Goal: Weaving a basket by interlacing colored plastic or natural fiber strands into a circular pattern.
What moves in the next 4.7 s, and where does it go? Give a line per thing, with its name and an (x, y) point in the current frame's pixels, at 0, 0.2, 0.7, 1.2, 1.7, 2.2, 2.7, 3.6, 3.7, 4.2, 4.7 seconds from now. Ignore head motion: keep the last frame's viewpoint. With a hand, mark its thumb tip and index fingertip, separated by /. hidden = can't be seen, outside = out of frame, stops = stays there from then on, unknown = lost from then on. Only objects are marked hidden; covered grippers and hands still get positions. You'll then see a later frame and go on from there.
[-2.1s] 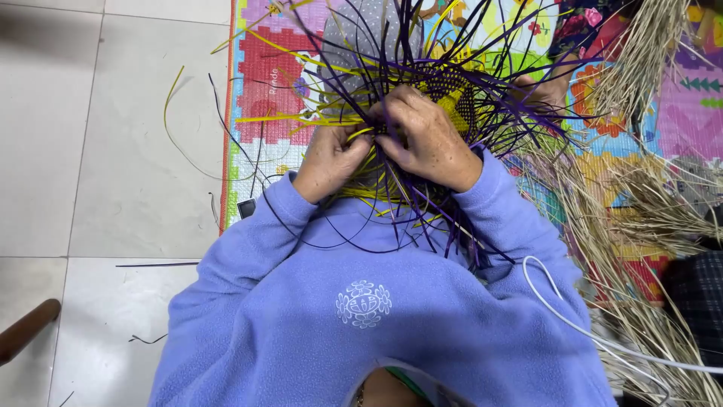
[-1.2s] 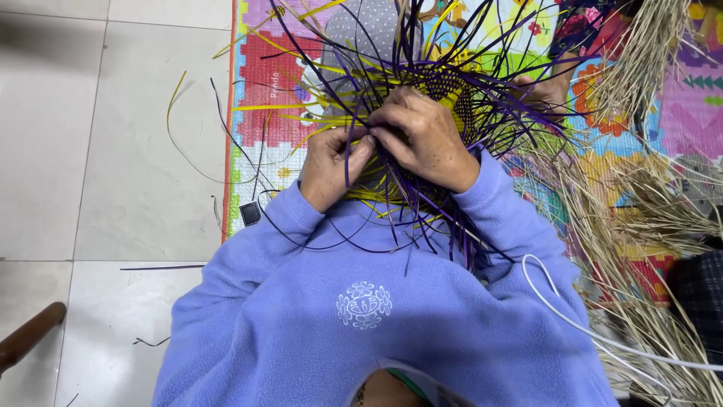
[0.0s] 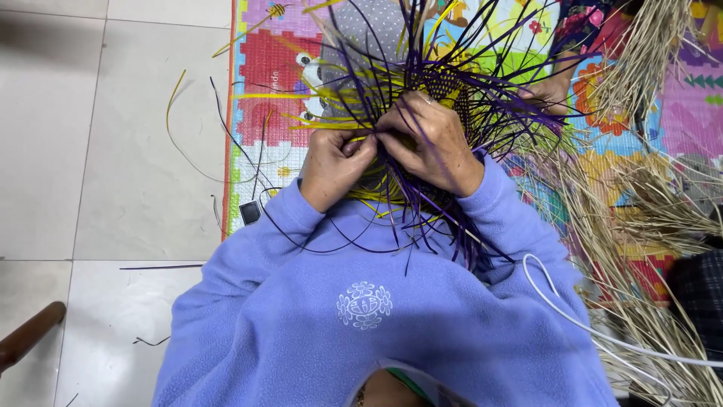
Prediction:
left hand: (372, 141)/(373, 138) (376, 137)/(377, 130) (379, 133)/(381, 118) (382, 135)/(381, 136) (382, 135)/(374, 136) (377, 138)/(378, 122) (377, 126)/(379, 128) (374, 134)/(373, 127) (373, 136)/(376, 123) (378, 135)/(378, 122) (387, 117)/(384, 110)
right hand: (382, 133)/(381, 125) (386, 130)/(384, 124) (387, 127)/(383, 122) (391, 121)/(378, 120) (393, 119)/(388, 112) (388, 125)/(386, 117) (389, 146)/(389, 142) (384, 113)/(375, 106) (386, 119)/(381, 110) (390, 119)/(388, 109) (388, 154)/(389, 154)

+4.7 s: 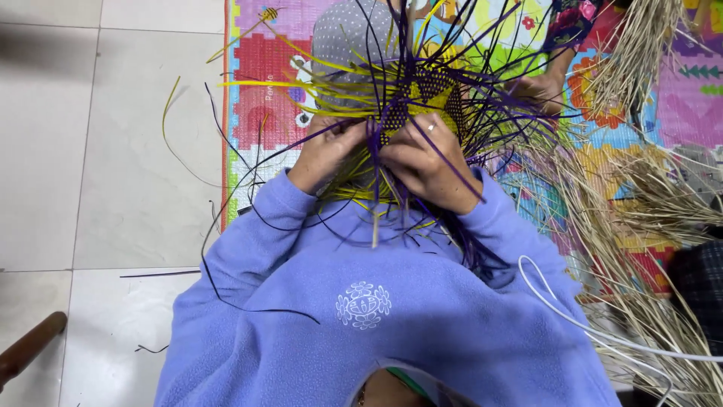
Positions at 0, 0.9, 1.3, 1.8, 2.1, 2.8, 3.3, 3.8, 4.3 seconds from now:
purple and yellow woven basket: (424, 112) (422, 117) (427, 113) (419, 93) (420, 98) (422, 94) stops
left hand: (381, 117)/(377, 111) (374, 134)/(373, 112) (381, 130)/(381, 124) (378, 121)/(368, 104) (379, 135)/(368, 117) (376, 132)/(366, 125) (375, 134)/(371, 125) (363, 111)/(358, 127) (347, 143)/(344, 142)
right hand: (382, 155)/(383, 155) (384, 98)/(385, 96) (372, 143)/(373, 135) (398, 206)/(423, 198) (446, 198)/(460, 193) (378, 126)/(375, 120) (384, 120)/(383, 118) (371, 139)/(373, 118) (367, 141)/(377, 121)

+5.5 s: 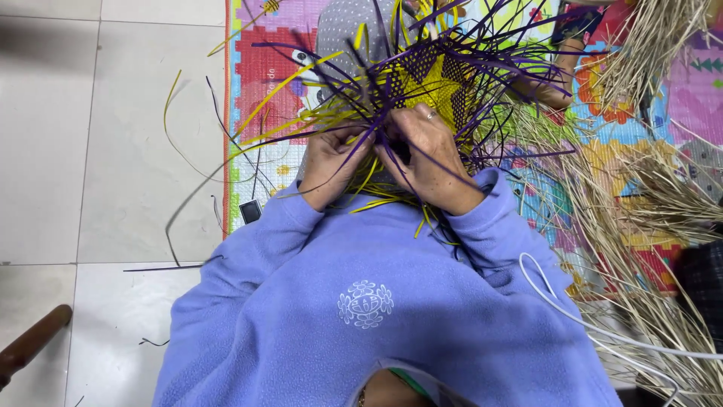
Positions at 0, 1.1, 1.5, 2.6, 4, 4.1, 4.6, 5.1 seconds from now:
left hand: (372, 135)/(374, 139) (369, 139)/(371, 135) (371, 129)/(373, 133) (378, 122)/(377, 120) (371, 137)/(375, 134) (368, 136)/(372, 137) (367, 134)/(372, 129) (372, 143)/(376, 135)
right hand: (378, 143)/(383, 120) (380, 127)/(383, 120) (384, 137)/(389, 142) (388, 124)/(400, 136) (372, 130)/(386, 125) (373, 135)/(386, 126) (385, 141)/(393, 141) (375, 112)/(373, 126)

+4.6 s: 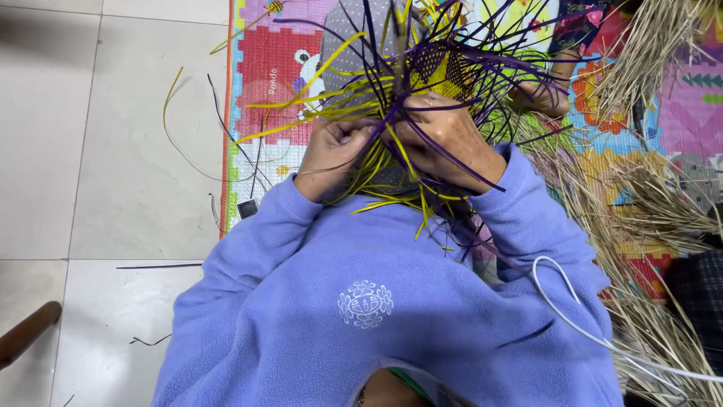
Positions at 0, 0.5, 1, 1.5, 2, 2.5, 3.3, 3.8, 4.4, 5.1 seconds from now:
left hand: (372, 131)/(377, 126) (377, 140)/(382, 133) (378, 134)/(379, 133) (374, 131)/(376, 129) (368, 112)/(368, 107) (309, 34)/(310, 20) (385, 133)/(368, 122) (381, 130)/(379, 125) (370, 128)/(368, 129) (375, 131)/(369, 117)
right hand: (392, 138)/(400, 139) (384, 109)/(381, 123) (393, 142)/(402, 133) (403, 138)/(390, 142) (378, 151)/(378, 139) (381, 154)/(381, 139) (383, 151)/(384, 146) (380, 159)/(382, 149) (385, 126)/(378, 119) (389, 134)/(389, 132)

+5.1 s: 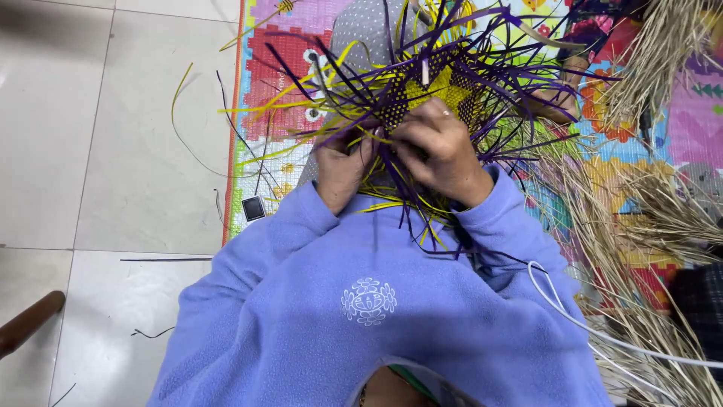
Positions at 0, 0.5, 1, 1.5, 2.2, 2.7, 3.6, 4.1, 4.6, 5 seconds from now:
left hand: (381, 135)/(375, 121) (372, 135)/(371, 131) (378, 134)/(369, 128) (376, 130)/(373, 127) (366, 132)/(370, 121) (368, 135)/(366, 127) (368, 131)/(364, 118) (376, 129)/(376, 128) (374, 131)/(374, 122) (368, 132)/(362, 117)
right hand: (395, 138)/(395, 136) (358, 184)/(346, 176) (359, 193)/(345, 187) (392, 138)/(390, 124) (390, 135)/(382, 124) (380, 120)/(385, 116) (383, 119)/(375, 107) (391, 126)/(386, 132) (389, 118)/(382, 110) (386, 119)/(381, 111)

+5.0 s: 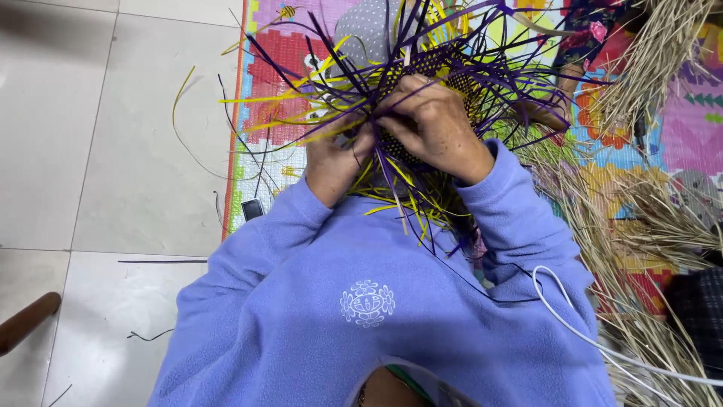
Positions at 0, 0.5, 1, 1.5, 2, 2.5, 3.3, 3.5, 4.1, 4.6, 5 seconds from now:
left hand: (368, 133)/(362, 119) (373, 126)/(370, 137) (379, 121)/(378, 117) (374, 118)/(372, 116) (385, 121)/(378, 113) (384, 127)/(374, 110) (379, 124)/(372, 118) (380, 125)/(373, 127) (371, 136)/(369, 113) (368, 137)/(364, 141) (363, 137)/(363, 130)
right hand: (386, 121)/(382, 113) (390, 136)/(390, 133) (385, 114)/(386, 113) (380, 121)/(383, 116) (403, 147)/(393, 143) (486, 275)/(459, 280) (395, 123)/(397, 117) (373, 167)/(363, 160) (399, 141)/(388, 128) (373, 127)/(373, 124) (368, 130)/(375, 121)

